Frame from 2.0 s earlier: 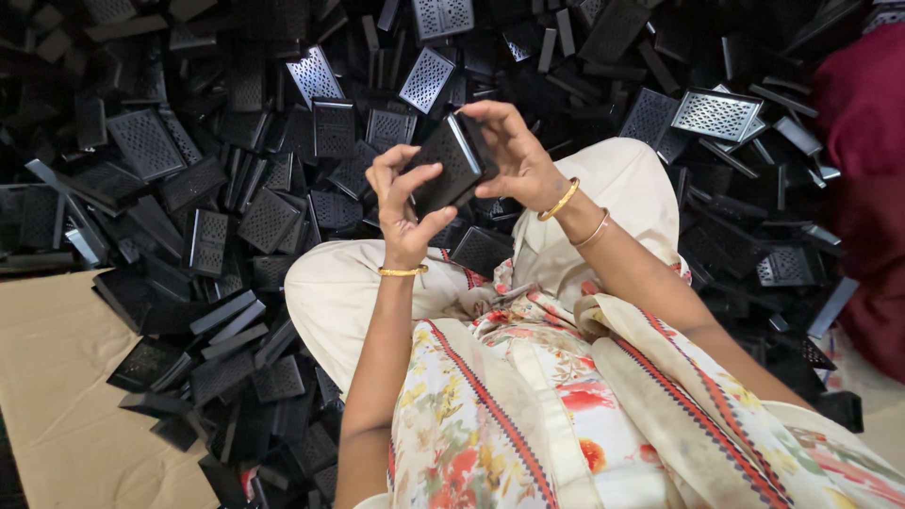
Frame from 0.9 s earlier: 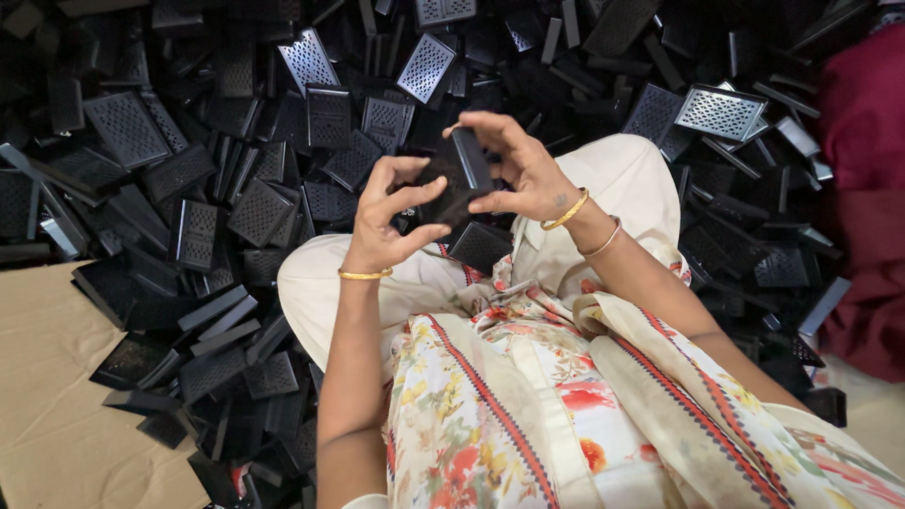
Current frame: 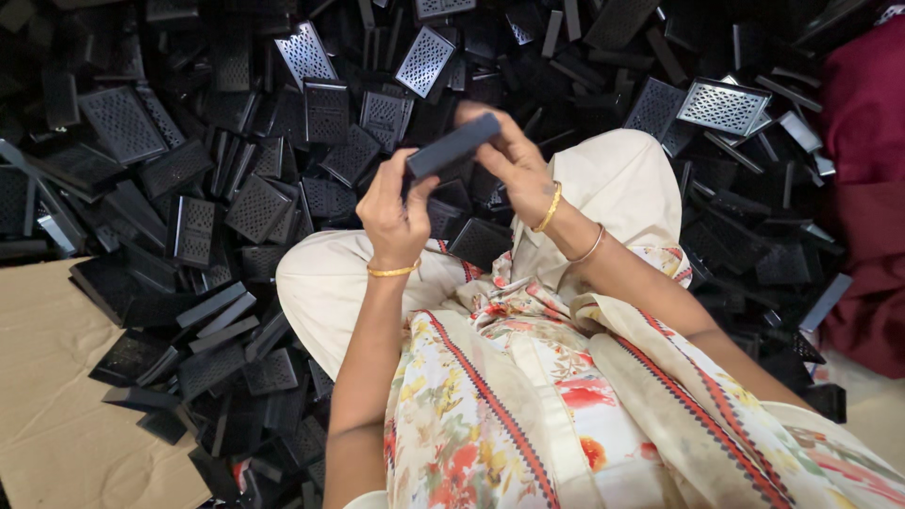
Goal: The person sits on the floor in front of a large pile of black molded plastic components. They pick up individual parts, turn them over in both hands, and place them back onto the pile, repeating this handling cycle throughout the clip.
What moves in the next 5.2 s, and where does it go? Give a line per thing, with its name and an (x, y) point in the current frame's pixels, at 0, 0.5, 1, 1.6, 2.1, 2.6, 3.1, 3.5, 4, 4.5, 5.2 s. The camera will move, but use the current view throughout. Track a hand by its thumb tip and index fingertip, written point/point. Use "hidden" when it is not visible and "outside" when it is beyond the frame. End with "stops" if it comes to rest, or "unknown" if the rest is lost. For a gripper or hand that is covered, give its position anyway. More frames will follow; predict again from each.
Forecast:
black plastic case: (452, 147) (469, 250) hidden hidden hidden hidden hidden hidden hidden hidden hidden
shiny perforated black case part: (424, 61) (424, 61) (408, 47) (437, 96) (427, 135) (451, 142) (463, 276) stops
perforated black case half: (385, 116) (385, 116) (376, 88) hidden hidden hidden hidden hidden hidden hidden hidden
black plastic case part: hidden hidden hidden hidden hidden (398, 140) (398, 140) (407, 134) (447, 106) (472, 115) (447, 136)
left hand: (432, 172)/(412, 149) (457, 237)/(443, 222) (392, 106)/(372, 77) (448, 120)/(434, 76) (454, 171)/(416, 122) (439, 183)/(420, 156) (428, 208)/(426, 198) (408, 131)/(394, 110) (417, 112)/(413, 103) (411, 144)/(405, 131) (468, 156)/(431, 120)
right hand: (478, 155)/(477, 118) (474, 191)/(474, 170) (417, 78)/(379, 40) (440, 124)/(437, 60) (448, 176)/(432, 89) (479, 139)/(466, 107) (470, 164)/(465, 140) (401, 155)/(384, 118) (458, 99)/(451, 79) (483, 91)/(458, 83) (481, 120)/(458, 91)

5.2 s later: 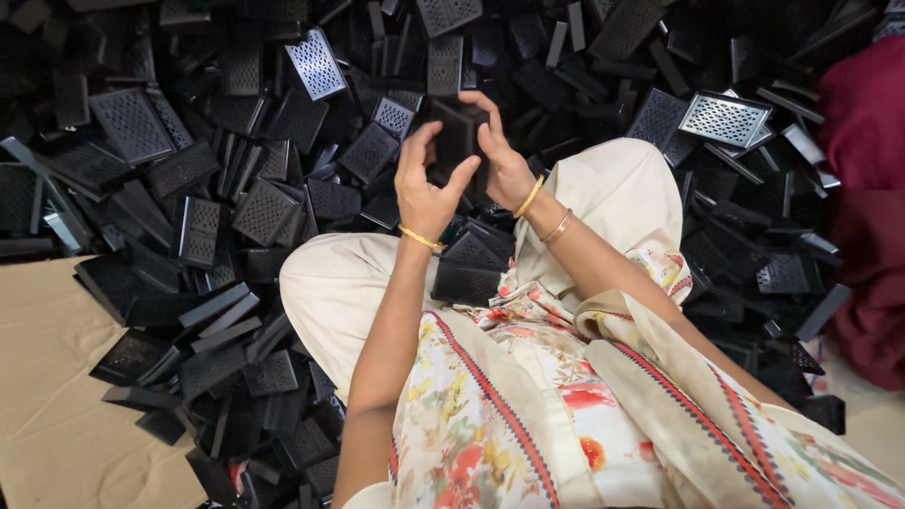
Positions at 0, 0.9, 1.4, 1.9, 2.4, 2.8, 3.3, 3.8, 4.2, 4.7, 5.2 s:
black plastic case part: (455, 141) (453, 135) (456, 246) hidden hidden hidden hidden hidden hidden hidden hidden
perforated black case half: (369, 151) (369, 151) (369, 151) (360, 151) (433, 145) (447, 152) (453, 178) hidden hidden hidden hidden
black plastic case part: hidden hidden hidden hidden hidden hidden (473, 127) (462, 123) (462, 122) (449, 133) (451, 137)
left hand: (475, 161)/(439, 126) (447, 167)/(427, 140) (452, 233)/(451, 215) (385, 127)/(369, 100) (450, 168)/(422, 118) (467, 178)/(441, 136) (444, 204)/(425, 180) (407, 143)/(396, 122) (409, 139)/(399, 85) (394, 143)/(375, 131) (455, 193)/(430, 136)
right hand: (488, 126)/(465, 98) (484, 130)/(467, 109) (472, 167)/(464, 133) (450, 146)/(418, 120) (462, 152)/(447, 102) (469, 178)/(452, 114) (481, 181)/(472, 159) (459, 152)/(457, 118) (465, 147)/(469, 105) (463, 158)/(463, 96) (469, 171)/(464, 90)

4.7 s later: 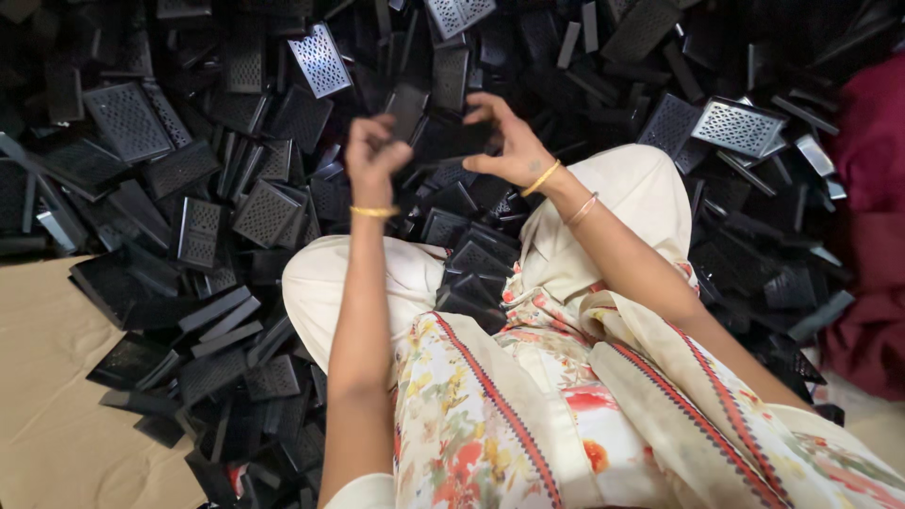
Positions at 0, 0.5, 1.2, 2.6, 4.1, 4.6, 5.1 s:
black plastic case part: (460, 139) (465, 148) (450, 151) (475, 160) hidden hidden hidden
black plastic case part: hidden hidden hidden hidden hidden (483, 127) (514, 130)
left hand: (403, 149)/(383, 135) (468, 206)/(445, 147) (468, 207)/(424, 150) (463, 214)/(458, 153) (417, 161)/(415, 145) (408, 150)/(403, 140) (452, 115)/(449, 86)
right hand: (473, 165)/(475, 101) (483, 183)/(481, 99) (482, 212)/(489, 182) (476, 208)/(490, 90) (484, 180)/(459, 152) (478, 147)/(484, 108) (520, 148)/(548, 68)

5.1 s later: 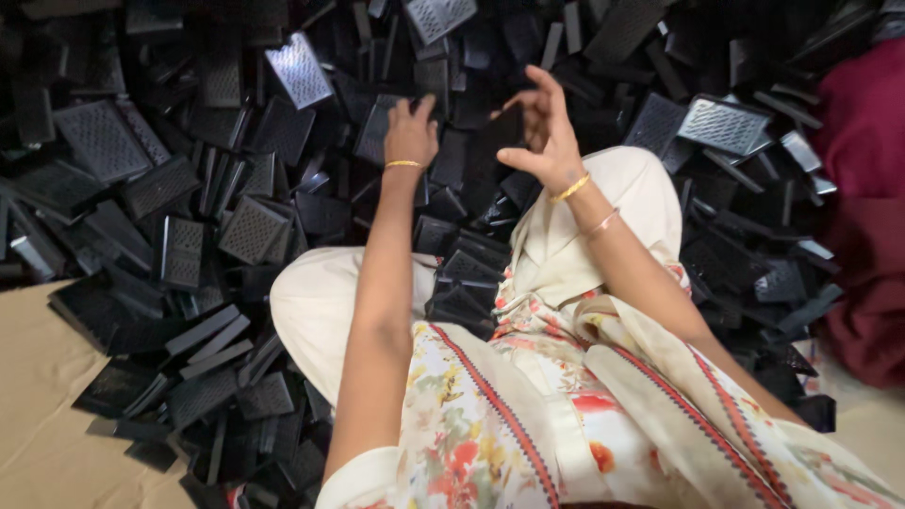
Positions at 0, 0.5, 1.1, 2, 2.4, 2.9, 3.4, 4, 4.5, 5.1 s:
black plastic case part: (499, 139) (501, 145) (492, 173) (492, 307) hidden hidden hidden hidden hidden hidden
perforated black plastic case: hidden hidden (385, 144) (385, 144) (385, 144) (387, 143) (408, 135) (434, 220) (434, 202) (439, 194)
left hand: (436, 122)/(432, 93) (427, 113)/(404, 74) (494, 234)/(478, 165) (471, 305)/(467, 273) (415, 185)/(408, 171) (418, 192)/(412, 160) (393, 206)/(369, 173) (446, 258)/(427, 221) (440, 236)/(405, 207) (429, 224)/(411, 194)
right hand: (505, 157)/(531, 75) (515, 148)/(519, 100) (519, 180)/(528, 89) (487, 180)/(479, 158) (452, 176)/(436, 152) (412, 149)/(397, 131) (426, 167)/(414, 127) (463, 247)/(441, 159) (451, 218)/(455, 137) (451, 192)/(451, 157)

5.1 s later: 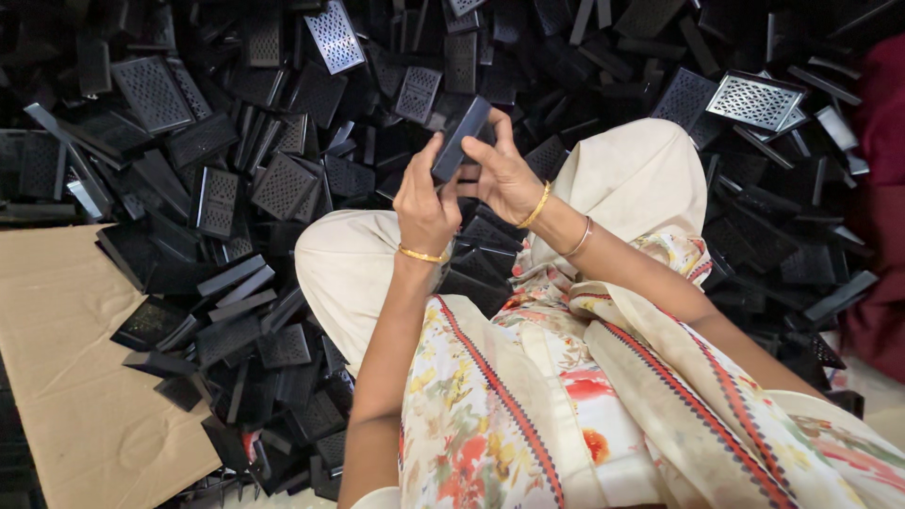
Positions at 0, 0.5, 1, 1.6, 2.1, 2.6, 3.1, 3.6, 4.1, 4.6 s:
perforated black plastic case: (461, 139) (446, 196) (486, 267) hidden hidden hidden hidden hidden hidden hidden
stack of black plastic cases: hidden hidden hidden (461, 285) (345, 258) (394, 192) (563, 182) (659, 187) (648, 157) (622, 134)
stack of black plastic cases: hidden hidden hidden hidden (448, 182) (487, 138) (662, 156) (731, 201) (694, 226) (678, 224)
left hand: (450, 172)/(434, 137) (432, 195)/(425, 173) (497, 295)/(475, 223) (465, 314)/(434, 239) (344, 282)/(309, 223) (397, 209)/(352, 181) (576, 219)/(539, 120) (637, 208)/(685, 131) (634, 204)/(649, 128) (617, 177)/(616, 119)
right hand: (472, 140)/(475, 110) (498, 139)/(486, 112) (471, 152)/(482, 127) (451, 145)/(462, 94) (457, 198)/(453, 156) (529, 146)/(481, 128) (696, 174)/(641, 133) (683, 265)/(771, 164) (679, 256)/(727, 161) (670, 248)/(717, 168)

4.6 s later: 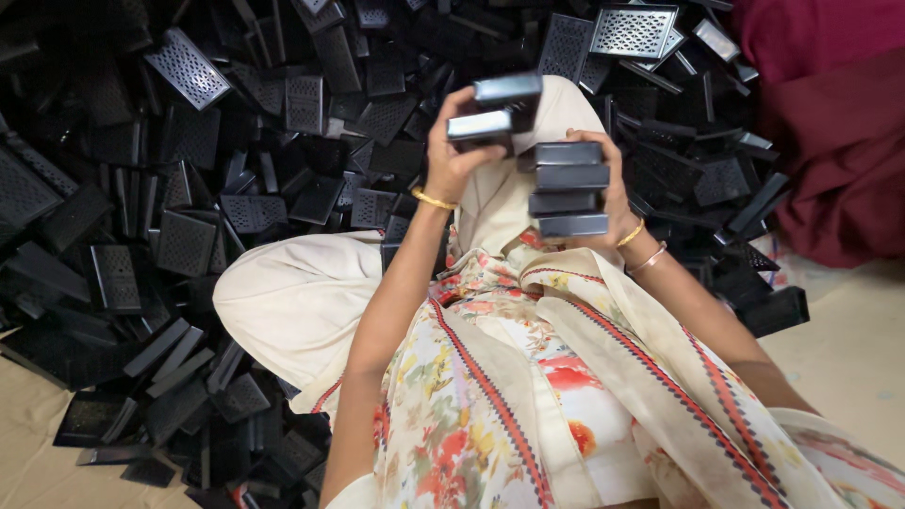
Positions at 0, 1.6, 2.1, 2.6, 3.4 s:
stack of black plastic cases: (568, 188) (588, 18) hidden hidden hidden
bunch of black plastic cases: (397, 247) (397, 247) (419, 236) (393, 238) (267, 249)
left hand: (500, 156)/(483, 97) (485, 168)/(441, 114) (429, 266)/(387, 203) (402, 264)/(353, 221) (303, 266)/(238, 260)
right hand: (564, 216)/(593, 122) (602, 67)/outside unknown

